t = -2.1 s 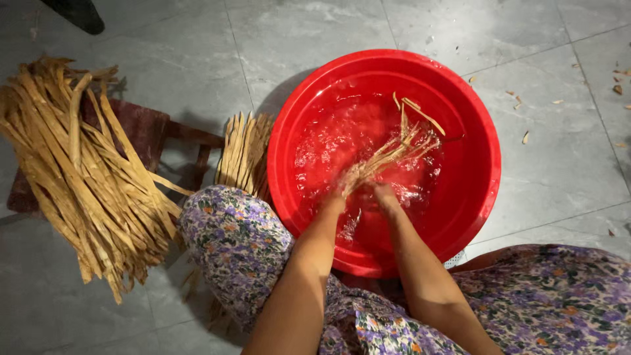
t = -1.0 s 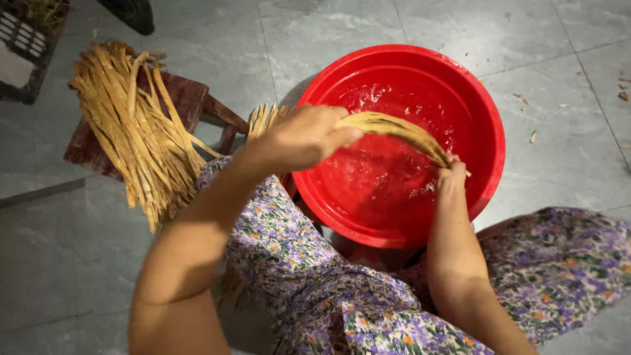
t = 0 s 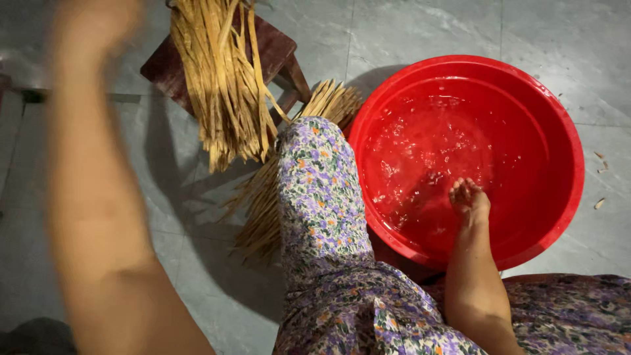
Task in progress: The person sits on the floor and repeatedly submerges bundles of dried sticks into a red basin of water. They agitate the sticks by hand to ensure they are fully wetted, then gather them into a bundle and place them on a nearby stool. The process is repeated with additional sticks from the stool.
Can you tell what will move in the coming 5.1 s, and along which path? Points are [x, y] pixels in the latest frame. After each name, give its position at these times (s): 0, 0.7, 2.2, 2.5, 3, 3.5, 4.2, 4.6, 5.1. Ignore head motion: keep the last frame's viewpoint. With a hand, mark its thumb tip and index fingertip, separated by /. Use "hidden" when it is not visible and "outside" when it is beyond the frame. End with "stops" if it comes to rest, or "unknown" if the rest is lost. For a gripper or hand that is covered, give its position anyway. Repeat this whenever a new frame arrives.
bundle of tan dried sticks: [312, 50] [211, 67] hidden hidden hidden hidden hidden hidden hidden
bundle of tan dried sticks: hidden hidden hidden hidden hidden [351, 85] [534, 159] [404, 219] [413, 206]
left hand: outside [255, 87]/[201, 47] [301, 163]/[290, 157] [300, 159]/[286, 145] [298, 149]/[289, 145] [354, 107]/[355, 107] [476, 152]/[500, 131] [387, 231]/[385, 220] [424, 180]/[415, 181]
right hand: [474, 177]/[466, 171] [471, 183]/[466, 180] [466, 204]/[461, 205] [459, 196]/[453, 195] [455, 192]/[449, 190] [446, 173]/[440, 166] [539, 171]/[560, 142] [425, 197]/[422, 203] [435, 178]/[432, 176]

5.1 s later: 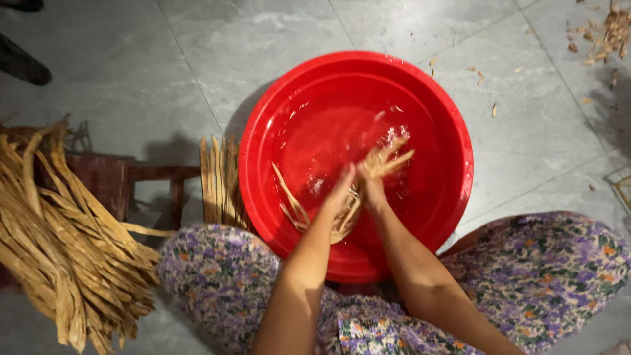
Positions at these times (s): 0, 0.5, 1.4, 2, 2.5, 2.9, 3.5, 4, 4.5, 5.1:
bundle of tan dried sticks: [357, 189] [370, 140] [374, 134] [363, 136] [362, 129] [361, 125] [385, 118] [358, 145] [355, 144] [351, 140]
left hand: [351, 163]/[347, 163] [360, 132]/[368, 117] [382, 158]/[384, 131] [375, 146]/[375, 126] [376, 141]/[372, 110] [367, 124]/[373, 111] [369, 120]/[356, 99] [336, 105]/[356, 90] [340, 104]/[356, 93] [345, 96]/[347, 86]
right hand: [358, 157]/[357, 152] [373, 126]/[365, 138] [426, 64]/[412, 62] [443, 48]/[434, 28] [377, 110]/[379, 100] [393, 91]/[397, 66] [388, 71]/[392, 68] [355, 96]/[364, 69] [352, 99]/[358, 75] [352, 99]/[360, 73]

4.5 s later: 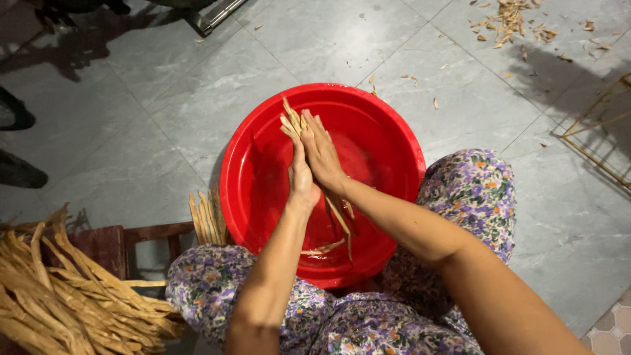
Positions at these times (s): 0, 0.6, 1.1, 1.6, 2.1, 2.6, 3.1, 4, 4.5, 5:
bundle of tan dried sticks: [319, 170] [317, 167] [304, 147] [310, 152] [311, 163] [303, 146] [300, 154] [307, 160] [307, 162] [302, 162]
left hand: [294, 140]/[309, 128] [299, 132]/[302, 124] [283, 140]/[307, 133] [294, 149]/[314, 149] [290, 132]/[307, 137] [289, 146]/[314, 142] [283, 148]/[302, 139] [312, 145]/[313, 151] [302, 143]/[315, 137] [301, 141]/[310, 141]
right hand: [304, 133]/[305, 113] [304, 133]/[307, 111] [302, 148]/[295, 142] [313, 153]/[309, 159] [306, 147]/[310, 128] [305, 152]/[294, 153] [301, 160]/[299, 144] [313, 174]/[307, 165] [312, 166]/[312, 146] [311, 179]/[319, 144]

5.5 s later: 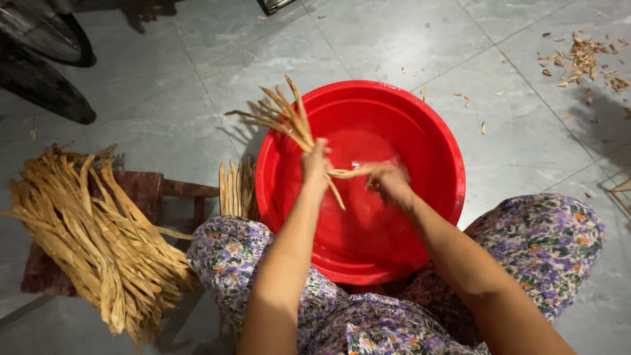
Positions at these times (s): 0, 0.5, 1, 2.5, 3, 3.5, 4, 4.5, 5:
bundle of tan dried sticks: [311, 150] [347, 156] [343, 161] [323, 152] [318, 154] [331, 150] [364, 158] [354, 153] [353, 154]
left hand: [321, 135]/[327, 140] [361, 158]/[371, 153] [361, 163]/[374, 159] [339, 150]/[346, 142] [339, 151]/[347, 143] [347, 148]/[360, 145] [389, 194]/[391, 197] [349, 150]/[363, 146] [355, 152]/[362, 149]
right hand: [370, 178]/[355, 169] [375, 159]/[378, 148] [368, 154]/[377, 141] [344, 173]/[348, 158] [343, 174]/[341, 155] [354, 159]/[354, 144] [357, 156]/[359, 162] [356, 160]/[358, 148] [358, 160]/[354, 149]

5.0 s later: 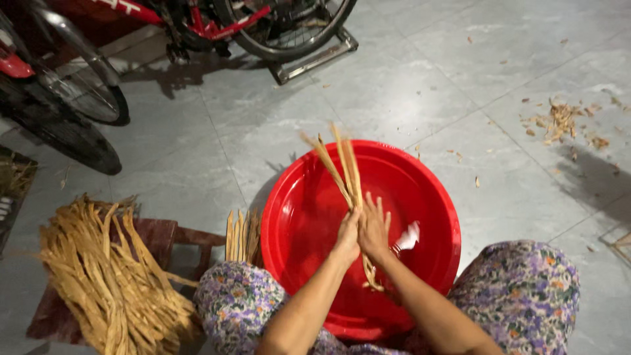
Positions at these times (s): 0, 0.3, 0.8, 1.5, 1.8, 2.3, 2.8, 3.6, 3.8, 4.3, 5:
bundle of tan dried sticks: [356, 205] [356, 215] [353, 212] [360, 218] [369, 218] [392, 225] [382, 219] [370, 213] [375, 217] [370, 214] [378, 218]
left hand: [357, 203]/[364, 200] [357, 203]/[362, 212] [349, 197]/[362, 192] [355, 202]/[373, 203] [374, 209]/[376, 216] [398, 237]/[392, 218] [384, 243]/[381, 222] [379, 213]/[379, 212] [373, 209]/[383, 212] [370, 208]/[376, 199] [381, 216]/[387, 226]
right hand: [360, 211]/[357, 200] [362, 203]/[354, 199] [349, 205]/[354, 209] [358, 207]/[368, 189] [373, 195]/[369, 194] [406, 173]/[396, 183] [424, 162]/[432, 140] [389, 187]/[390, 170] [388, 193]/[385, 182] [397, 185]/[393, 181] [385, 187]/[384, 183]

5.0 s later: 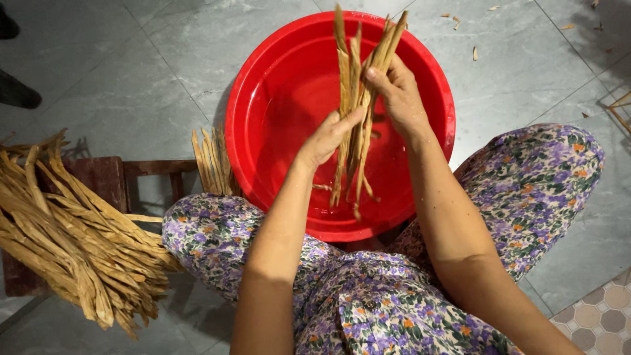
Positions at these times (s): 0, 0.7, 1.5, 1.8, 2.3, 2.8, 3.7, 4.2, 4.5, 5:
bundle of tan dried sticks: [358, 110] [334, 131] [342, 133] [349, 99] [341, 102] [321, 158] [341, 107] [360, 141] [308, 123] [313, 118]
left hand: [361, 108]/[368, 118] [339, 126]/[333, 113] [343, 136]/[339, 131] [324, 106]/[326, 98] [328, 118]/[318, 99] [346, 175]/[343, 174] [351, 132]/[353, 136] [352, 161]/[345, 167] [310, 139]/[314, 146] [293, 154]/[294, 152]
right hand: [364, 70]/[362, 64] [363, 98]/[359, 99] [369, 87]/[365, 96] [419, 48]/[400, 65] [391, 79]/[381, 87] [385, 150]/[384, 150] [334, 112]/[333, 114] [369, 85]/[357, 82] [319, 99]/[309, 105] [299, 108]/[310, 108]

